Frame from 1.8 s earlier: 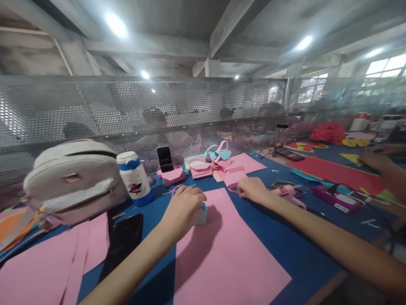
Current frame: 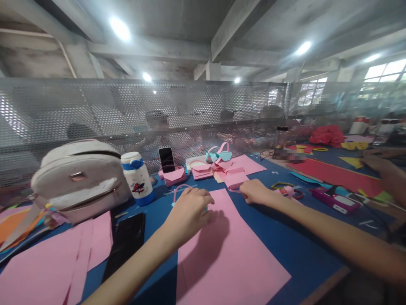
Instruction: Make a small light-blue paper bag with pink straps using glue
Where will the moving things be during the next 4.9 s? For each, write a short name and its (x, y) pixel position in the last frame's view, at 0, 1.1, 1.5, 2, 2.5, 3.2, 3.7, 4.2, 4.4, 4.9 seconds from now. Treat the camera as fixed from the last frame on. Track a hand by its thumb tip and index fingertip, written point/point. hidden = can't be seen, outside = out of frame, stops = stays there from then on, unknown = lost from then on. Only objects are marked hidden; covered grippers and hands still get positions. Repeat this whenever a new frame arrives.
right hand: (250, 199)/(246, 199) (252, 200)/(249, 201) (252, 198)/(249, 201) (252, 200)/(249, 202) (236, 194)/(234, 189) (233, 197)/(231, 190) (239, 193)/(239, 188) (236, 195)/(234, 188) (235, 194)/(233, 188) unknown

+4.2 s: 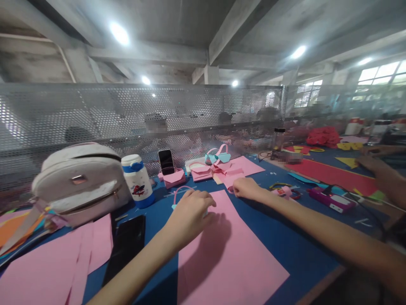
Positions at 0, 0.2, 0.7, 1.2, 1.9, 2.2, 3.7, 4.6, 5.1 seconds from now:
left hand: (211, 212)/(217, 209) (211, 212)/(217, 209) (213, 212)/(219, 209) (215, 214)/(221, 210) (215, 214)/(220, 211) (216, 214)/(220, 211) (236, 212)/(234, 223) (229, 219)/(235, 228) (237, 224)/(246, 245)

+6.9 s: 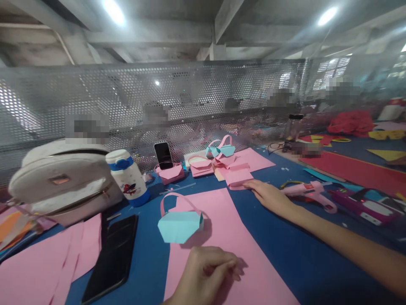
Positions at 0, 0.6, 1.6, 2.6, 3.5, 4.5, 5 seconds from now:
right hand: (253, 190)/(242, 187) (254, 200)/(243, 203) (244, 195)/(242, 200) (241, 194)/(242, 199) (240, 194)/(242, 197) (240, 195)/(242, 200) (244, 194)/(242, 199)

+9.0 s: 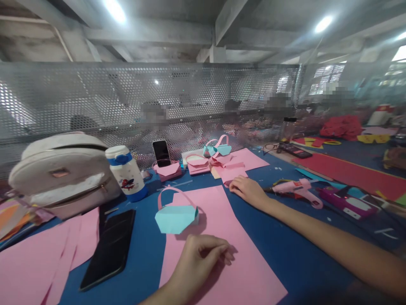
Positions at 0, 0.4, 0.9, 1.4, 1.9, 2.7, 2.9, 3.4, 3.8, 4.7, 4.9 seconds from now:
right hand: (231, 188)/(232, 191) (229, 189)/(230, 192) (239, 188)/(240, 192) (237, 194)/(239, 198) (238, 193)/(238, 196) (243, 192)/(245, 196) (243, 192)/(244, 196) (246, 187)/(248, 190) (248, 193)/(250, 198) (252, 195)/(254, 199) (251, 195)/(253, 199)

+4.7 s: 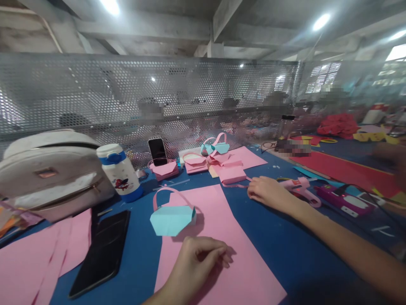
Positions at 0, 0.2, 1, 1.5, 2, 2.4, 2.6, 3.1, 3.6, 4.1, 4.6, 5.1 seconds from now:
left hand: (230, 246)/(237, 256) (228, 246)/(237, 258) (228, 246)/(237, 260) (228, 246)/(237, 259) (229, 245)/(237, 262) (228, 246)/(237, 262) (230, 246)/(237, 259) (231, 247)/(238, 259) (226, 240)/(234, 252) (222, 232)/(229, 244) (223, 229)/(228, 244) (223, 234)/(225, 241)
right hand: (251, 194)/(252, 199) (250, 194)/(251, 199) (249, 192)/(251, 196) (247, 193)/(249, 197) (251, 193)/(249, 196) (253, 184)/(249, 185) (250, 179)/(249, 182) (243, 187)/(242, 193) (227, 199)/(234, 209) (212, 234)/(214, 234) (207, 235)/(210, 236) (214, 234)/(215, 236)

